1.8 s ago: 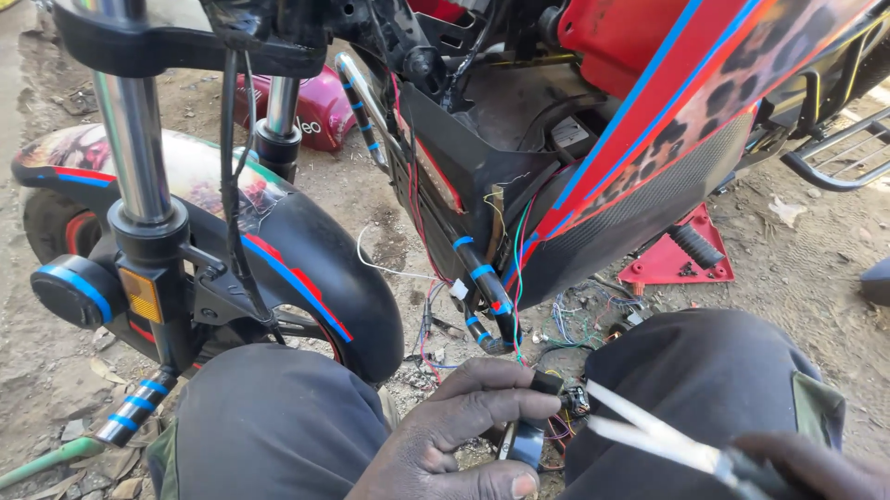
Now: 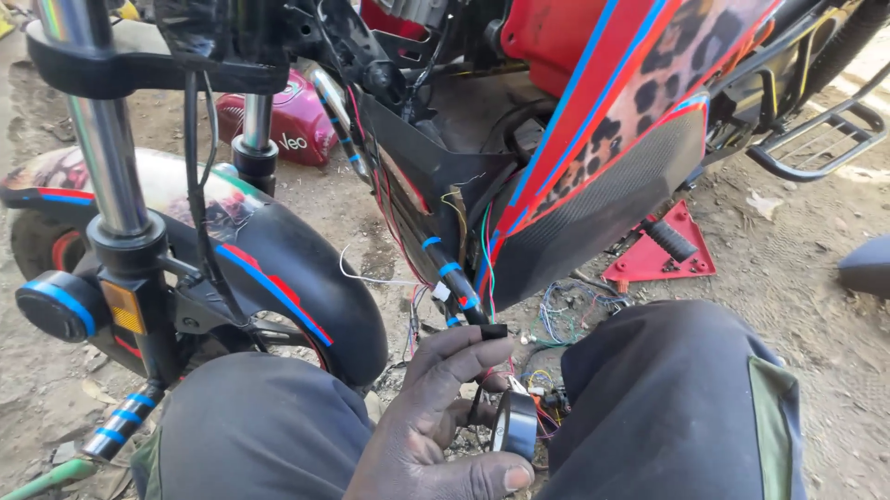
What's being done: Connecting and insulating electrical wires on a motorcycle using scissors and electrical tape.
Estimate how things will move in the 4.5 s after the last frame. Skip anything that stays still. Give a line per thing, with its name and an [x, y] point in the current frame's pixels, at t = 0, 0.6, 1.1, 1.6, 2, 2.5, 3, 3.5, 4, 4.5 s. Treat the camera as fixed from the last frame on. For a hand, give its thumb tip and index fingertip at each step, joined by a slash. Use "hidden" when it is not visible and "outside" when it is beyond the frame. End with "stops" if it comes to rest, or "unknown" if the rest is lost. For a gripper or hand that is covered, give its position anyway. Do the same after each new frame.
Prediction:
roll of black electrical tape: [515, 426] [742, 404] [761, 397] stops
cut strip of black tape: [494, 332] [501, 361] [517, 345] [529, 333] [501, 359] [480, 378] [454, 401] [474, 416] hidden hidden
red and green wire pair: [492, 299] [492, 299] [492, 299] [436, 340] [438, 356] [420, 356] [407, 353] [414, 368] stops
left hand: [527, 471]/[507, 347] [514, 452]/[511, 380] [514, 433]/[522, 396] [427, 400]/[414, 375] [438, 399]/[436, 389] [434, 398]/[433, 390] [421, 386]/[417, 382] [444, 408]/[417, 379] [450, 414]/[430, 383] [429, 411]/[429, 377]

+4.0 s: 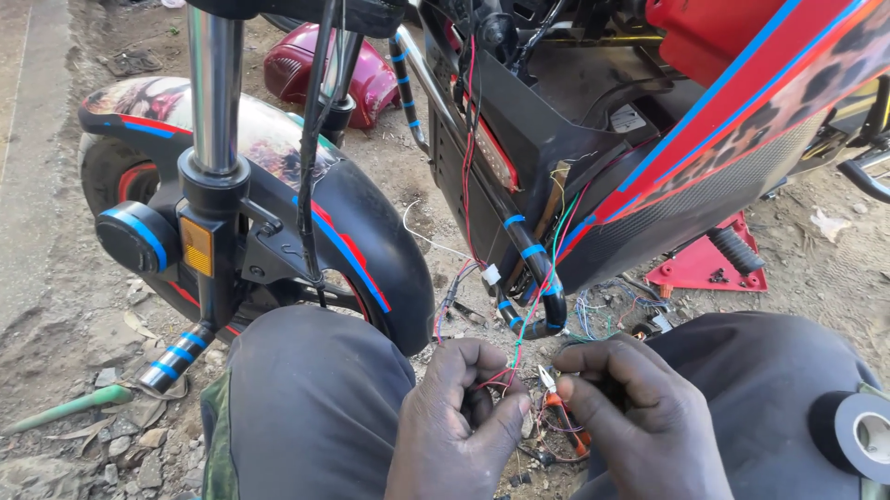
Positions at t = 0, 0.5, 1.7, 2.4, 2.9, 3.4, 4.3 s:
left hand: [523, 403]/[503, 368] [510, 397]/[517, 362] [523, 391]/[522, 380] [510, 383]/[512, 387] [507, 382]/[513, 390] [507, 385]/[507, 397] [508, 383]/[500, 407]
right hand: [558, 383]/[555, 370] [556, 393]/[549, 391] [540, 387]/[536, 387] [520, 363]/[526, 384] [524, 369]/[518, 366] [526, 376]/[523, 380] [533, 377]/[517, 365]

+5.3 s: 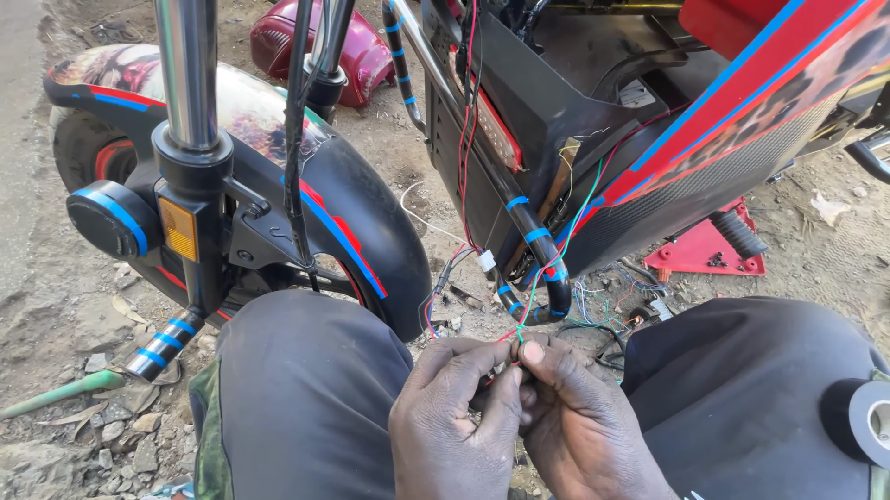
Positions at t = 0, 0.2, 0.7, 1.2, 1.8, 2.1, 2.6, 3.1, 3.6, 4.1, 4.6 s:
cut strip of black tape: hidden hidden hidden [493, 345] [507, 335] [516, 344] [518, 346] [514, 343] [510, 359] [506, 373] [518, 377]
red and green wire pair: [520, 326] [513, 327] [521, 327] [512, 324] [567, 253] [564, 255] [571, 256] [576, 256] [580, 260] [570, 268] [574, 288]
left hand: [507, 369]/[513, 348] [500, 358]/[506, 359] [504, 358]/[518, 354] [509, 356]/[496, 357] [502, 359]/[494, 345] [471, 335]/[499, 329] [493, 355]/[507, 357] [506, 362]/[503, 365] [511, 356]/[516, 363] [491, 368]/[487, 368] [506, 378]/[510, 366]
right hand: [530, 351]/[531, 360] [527, 348]/[529, 367] [535, 343]/[537, 379] [550, 352]/[518, 343] [508, 330]/[501, 336] [523, 341]/[498, 336] [524, 344]/[502, 335] [520, 335]/[503, 333] [503, 338]/[498, 346] [563, 354]/[506, 325] [531, 382]/[513, 359]

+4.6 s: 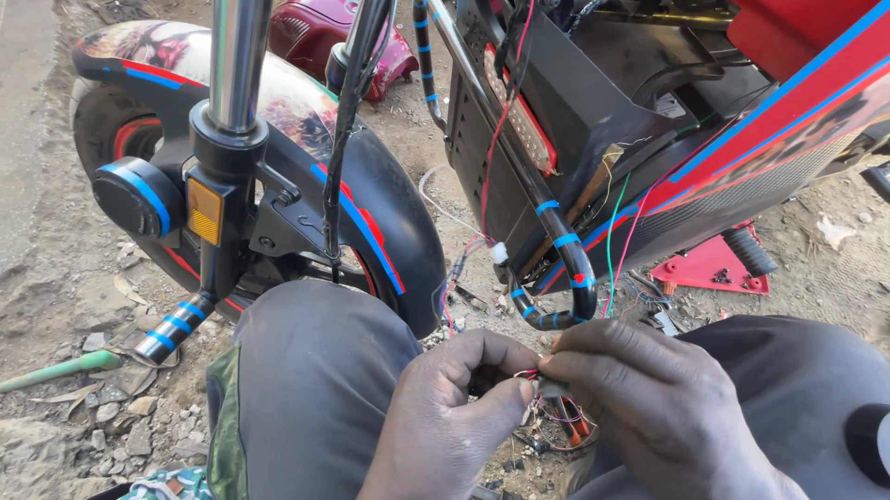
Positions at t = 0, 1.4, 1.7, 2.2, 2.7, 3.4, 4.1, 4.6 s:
red and green wire pair: [609, 299] [589, 317] [606, 304] [619, 264] [632, 265] [622, 291] [627, 274] [623, 271]
left hand: [532, 384]/[535, 373] [534, 384]/[515, 377] [540, 386]/[524, 380] [550, 370]/[542, 380] [564, 375]/[564, 379] [549, 383]/[518, 391] [551, 382]/[537, 393] [560, 376]/[555, 405]
right hand: [564, 390]/[546, 367] [569, 400]/[565, 370] [582, 413]/[556, 378] [550, 344]/[563, 367] [551, 342]/[593, 377] [588, 383]/[560, 371] [568, 351]/[555, 338] [557, 378]/[586, 388]

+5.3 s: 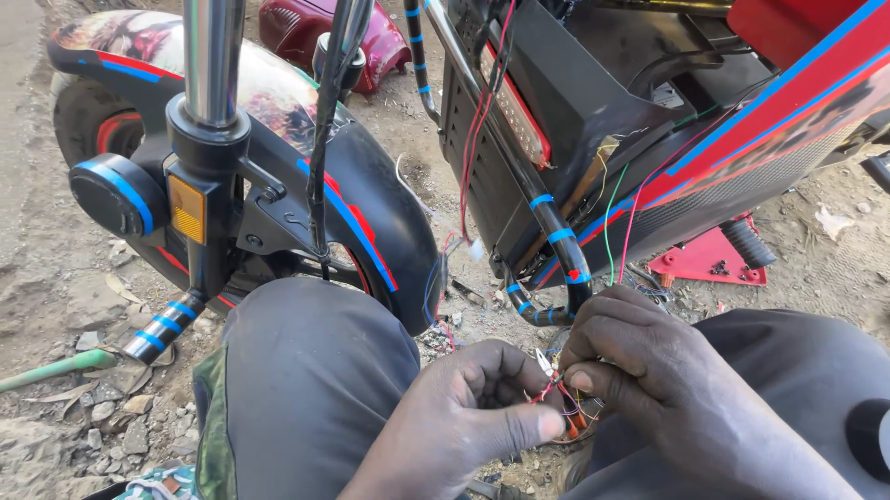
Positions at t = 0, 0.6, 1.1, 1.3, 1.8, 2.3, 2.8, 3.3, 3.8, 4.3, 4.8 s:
roll of black electrical tape: [872, 437] [872, 437] [878, 447] [842, 464] [671, 476] [636, 443] [625, 427] [613, 414] [615, 431] [601, 420] [598, 422]
red and green wire pair: [616, 275] [598, 324] [737, 372] [620, 323] [623, 351] [607, 334] [596, 332] [591, 335] [596, 345] [593, 345] [579, 332]
left hand: [554, 412]/[545, 393] [561, 420]/[580, 436] outside/[733, 470] [670, 442]/[628, 411] [646, 448]/[625, 417] [631, 423]/[584, 411] [620, 408]/[617, 366] [611, 396]/[619, 365] [615, 410]/[618, 390] [587, 405]/[575, 388] [589, 413]/[550, 400]
right hand: [570, 374]/[574, 387] [701, 402]/[715, 312] outside/[864, 390] outside/[829, 399] [720, 492]/[637, 432] [665, 415]/[596, 387] [636, 399]/[602, 416] [630, 458]/[594, 414] [657, 411]/[587, 379] [655, 432]/[644, 421] [656, 426]/[644, 433]

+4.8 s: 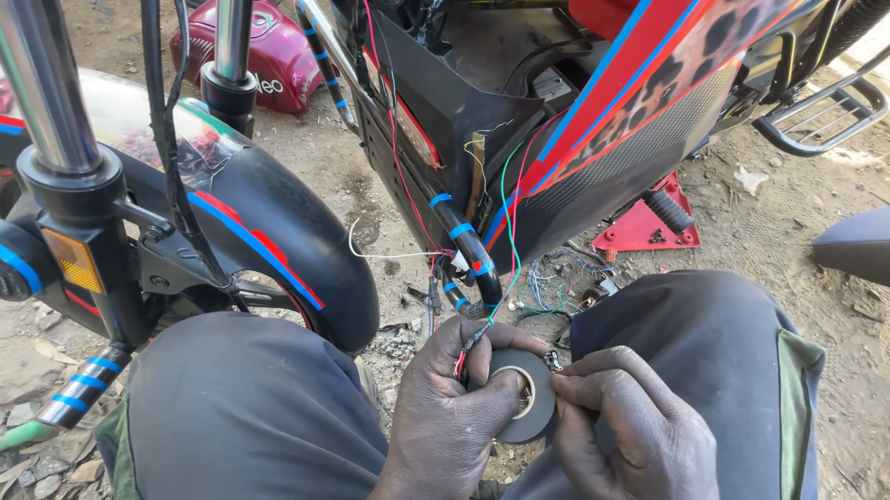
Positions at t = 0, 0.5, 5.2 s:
roll of black electrical tape: [517, 396] [511, 385] [569, 469]
red and green wire pair: [495, 314] [488, 308] [533, 327]
left hand: [515, 389]/[474, 383] [506, 379]/[469, 377] [553, 462]/[528, 417]

